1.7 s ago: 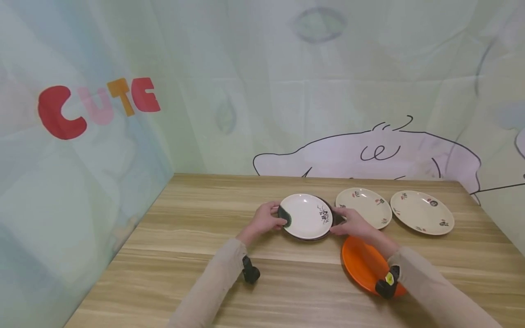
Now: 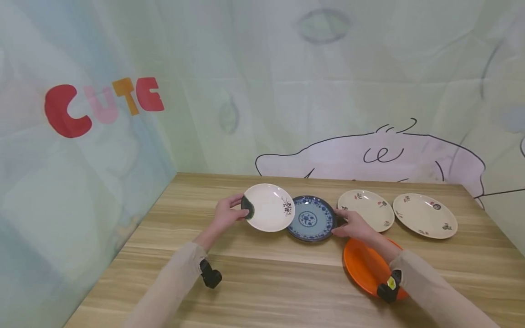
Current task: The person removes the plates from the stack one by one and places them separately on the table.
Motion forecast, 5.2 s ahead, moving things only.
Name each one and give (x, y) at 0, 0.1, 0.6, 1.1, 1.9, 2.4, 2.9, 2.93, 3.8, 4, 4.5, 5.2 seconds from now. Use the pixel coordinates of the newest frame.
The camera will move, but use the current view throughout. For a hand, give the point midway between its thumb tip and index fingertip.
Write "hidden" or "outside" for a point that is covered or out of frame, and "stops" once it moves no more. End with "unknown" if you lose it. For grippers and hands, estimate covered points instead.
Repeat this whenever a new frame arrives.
white plate with dark green patch: (268, 208) (264, 207) (252, 210) (253, 213) stops
left hand: (237, 203) (233, 203) (221, 207) (222, 209) (224, 212) (224, 215) (221, 212) (221, 211) (259, 206) (266, 208) (273, 213) (277, 214)

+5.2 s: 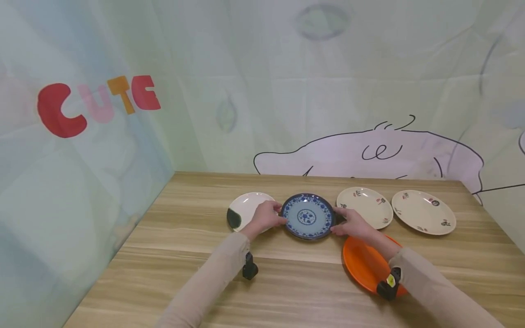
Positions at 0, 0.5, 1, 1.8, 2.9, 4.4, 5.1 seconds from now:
blue floral patterned plate: (307, 216) (307, 216) (307, 216) (302, 210) (268, 202) (220, 203) (204, 203)
left hand: (275, 213) (278, 213) (276, 211) (271, 204) (238, 197) (189, 202) (173, 205)

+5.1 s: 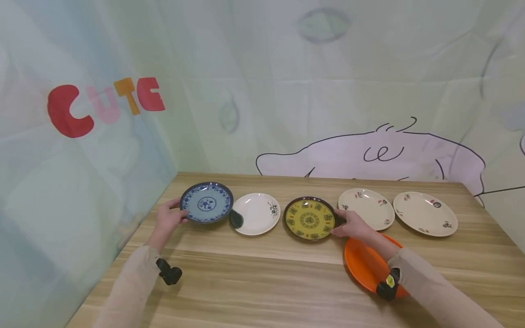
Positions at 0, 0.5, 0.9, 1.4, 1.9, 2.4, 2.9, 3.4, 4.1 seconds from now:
left hand: (176, 205) (174, 209) (175, 212) (177, 215) stops

